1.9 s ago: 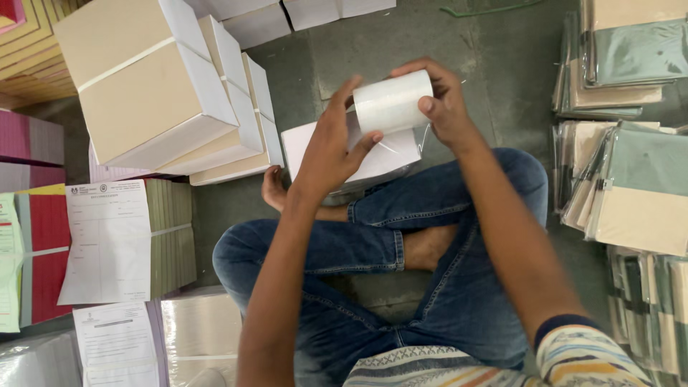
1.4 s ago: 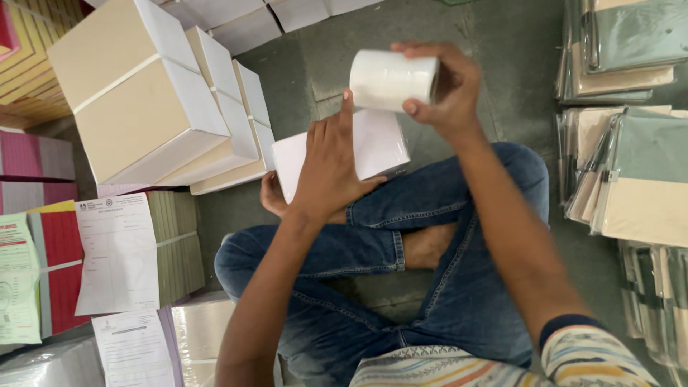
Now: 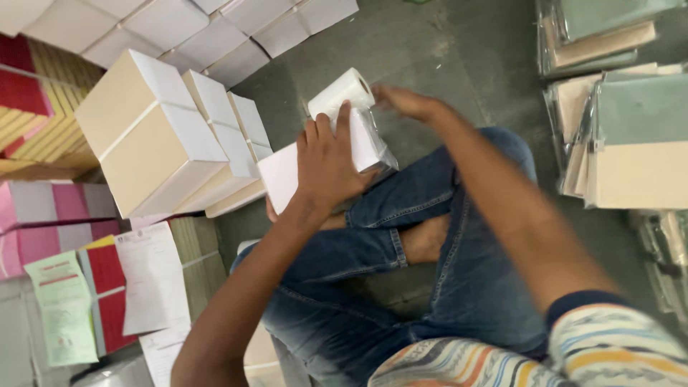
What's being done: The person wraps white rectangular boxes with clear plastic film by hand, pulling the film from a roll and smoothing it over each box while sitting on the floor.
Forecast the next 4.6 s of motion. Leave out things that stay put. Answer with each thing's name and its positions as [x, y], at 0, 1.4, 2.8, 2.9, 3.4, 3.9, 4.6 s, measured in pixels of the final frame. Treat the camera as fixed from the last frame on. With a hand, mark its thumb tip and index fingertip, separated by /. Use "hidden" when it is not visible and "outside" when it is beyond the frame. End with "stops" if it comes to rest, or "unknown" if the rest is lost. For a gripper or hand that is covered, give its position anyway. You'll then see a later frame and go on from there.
roll of clear plastic film: [341, 96] [274, 168] [396, 36] [430, 45] [457, 117] [414, 157] [405, 149]
white rectangular paper bundle with beige cover: [326, 163] [354, 141] [340, 141] [342, 140] [352, 140] [346, 132] [341, 125]
left hand: [378, 174]/[344, 104] [333, 191]/[298, 153] [326, 187]/[287, 149] [325, 187]/[293, 150] [330, 185]/[294, 147] [325, 180]/[279, 140] [321, 174]/[307, 154]
right hand: [371, 96]/[362, 95] [279, 134]/[279, 106] [389, 32]/[376, 17] [424, 46]/[412, 29] [442, 119]/[431, 86] [403, 158]/[420, 96] [399, 143]/[410, 99]

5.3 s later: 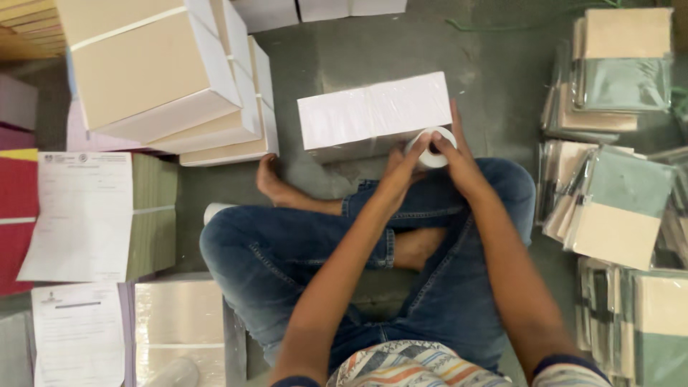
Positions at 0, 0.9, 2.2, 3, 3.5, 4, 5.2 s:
roll of clear plastic film: [432, 148] [271, 141] [291, 67] [323, 155] [370, 128] hidden [443, 104]
white rectangular paper bundle with beige cover: [375, 114] [371, 120] [376, 133] [350, 122] [354, 127] [357, 128] [374, 145]
left hand: [424, 138]/[411, 139] [276, 138]/[266, 141] [277, 66]/[289, 65] [320, 184]/[304, 136] [325, 189]/[302, 130] [325, 195]/[302, 138] [307, 117]/[319, 115]
right hand: [438, 133]/[450, 100] [440, 99]/[440, 82] [430, 117]/[418, 132] [381, 130]/[390, 79] [372, 155]/[337, 108] [421, 158]/[409, 93] [415, 155]/[424, 108]

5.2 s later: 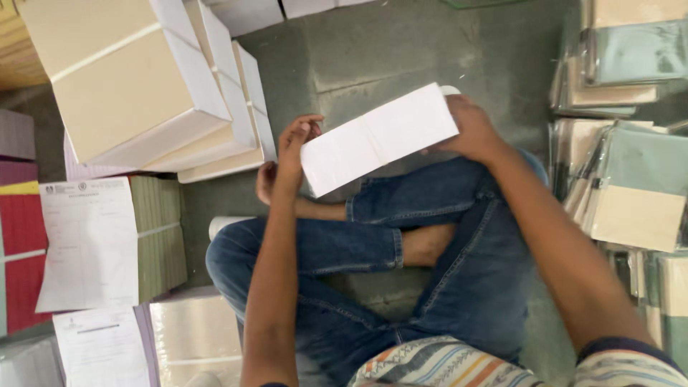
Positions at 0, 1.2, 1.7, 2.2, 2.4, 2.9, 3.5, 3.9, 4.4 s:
roll of clear plastic film: [449, 94] [417, 106] [412, 128] [409, 144] [409, 144] [470, 86] [361, 22] [327, 58] [310, 106]
white rectangular paper bundle with beige cover: [378, 140] [344, 133] [338, 132] [333, 133] [334, 133] [337, 134] [351, 153] [348, 162] [377, 127]
left hand: [304, 118]/[318, 114] [391, 152]/[388, 83] [382, 152]/[378, 82] [374, 154]/[374, 83] [374, 155]/[373, 86] [374, 152]/[372, 82] [395, 165]/[391, 101] [334, 52]/[326, 58] [306, 103]/[289, 80]
right hand: [422, 150]/[429, 99] [410, 109]/[413, 106] [406, 134]/[409, 121] [409, 153]/[405, 147] [409, 158]/[405, 156] [473, 87]/[477, 74] [361, 13]/[372, 10] [328, 49]/[337, 54] [348, 187]/[294, 119]

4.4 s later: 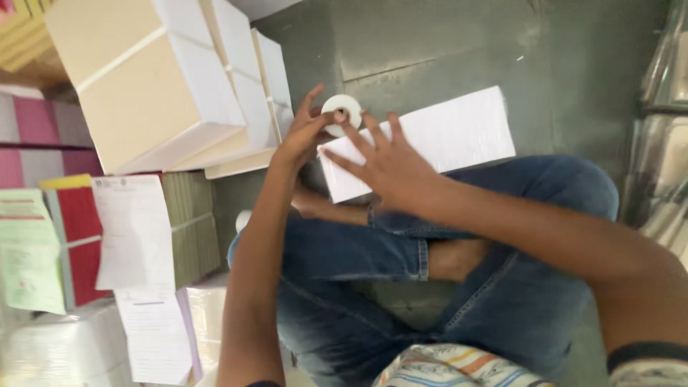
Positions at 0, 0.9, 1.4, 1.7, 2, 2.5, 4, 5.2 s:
roll of clear plastic film: [341, 115] [359, 156] [408, 205] [422, 182] [419, 188] [418, 195] [426, 52] [350, 96]
white rectangular paper bundle with beige cover: [416, 145] [475, 127] [481, 114] [475, 102] [475, 102] [460, 115] [402, 145] [445, 128]
left hand: [336, 114]/[320, 83] [358, 159]/[345, 116] [417, 212]/[380, 156] [423, 182]/[377, 150] [410, 180]/[387, 143] [488, 163]/[504, 67] [412, 185]/[395, 105] [350, 97]/[362, 68]
right hand: [372, 226]/[314, 152] [397, 193]/[378, 131] [397, 185]/[375, 118] [429, 188]/[435, 147] [411, 177]/[450, 148] [406, 192]/[432, 145] [434, 50]/[427, 40] [438, 172]/[417, 105]

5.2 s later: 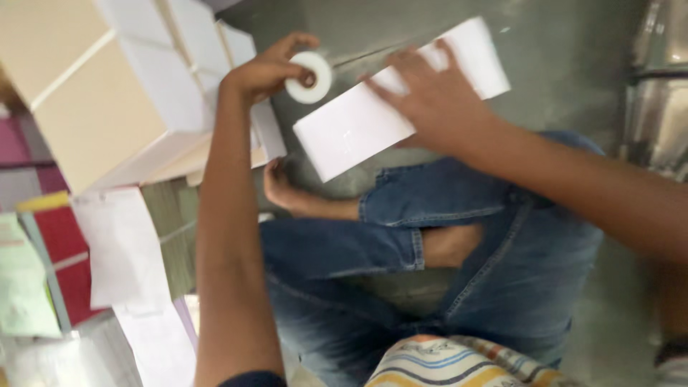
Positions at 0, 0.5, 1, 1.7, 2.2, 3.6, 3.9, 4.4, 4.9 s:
roll of clear plastic film: [307, 77] [305, 71] [344, 186] [388, 165] [408, 182] outside [324, 48] [287, 112] [383, 182]
white rectangular paper bundle with beige cover: [401, 101] [421, 90] [425, 85] [427, 98] [427, 98] [415, 86] [408, 96] [412, 89] [416, 82]
left hand: [307, 78]/[317, 47] [306, 76]/[305, 36] [346, 187]/[316, 136] [385, 160]/[336, 130] [481, 106]/[456, 13] outside [328, 41]/[336, 4] [291, 117]/[278, 65] [385, 176]/[339, 134]
right hand: [400, 146]/[369, 79] [410, 138]/[393, 64] [414, 134]/[404, 58] [394, 154]/[404, 136] [407, 185]/[407, 149] outside outside/[472, 9] outside/[490, 13] outside/[491, 2]

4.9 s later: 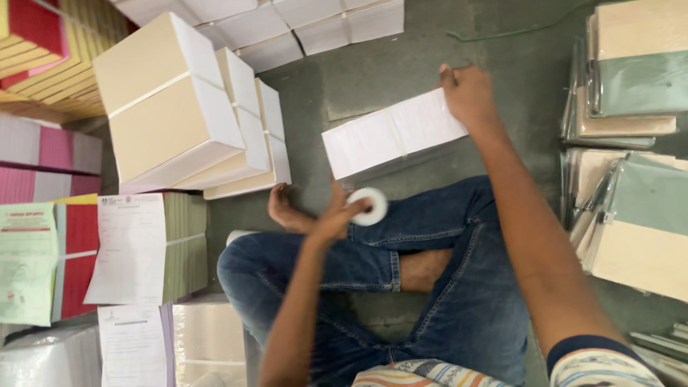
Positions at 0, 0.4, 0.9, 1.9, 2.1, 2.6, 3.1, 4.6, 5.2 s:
roll of clear plastic film: [367, 206] [379, 190] [384, 191] [532, 110] [506, 62] [466, 59] [372, 83] [345, 210] [356, 200]
left hand: [368, 199]/[335, 167] [378, 182]/[335, 159] [356, 173]/[318, 145] [455, 103]/[446, 84] [461, 111]/[447, 86] [474, 86]/[435, 34] [373, 84]/[385, 54] [352, 210]/[323, 161] [367, 192]/[318, 167]
right hand: [441, 67]/[444, 83] [457, 114]/[462, 128] [379, 188]/[387, 176] [530, 109]/[537, 101] [507, 58]/[504, 52] [485, 51]/[467, 50] [445, 82]/[446, 78] [316, 155]/[325, 148] [310, 128]/[321, 131]

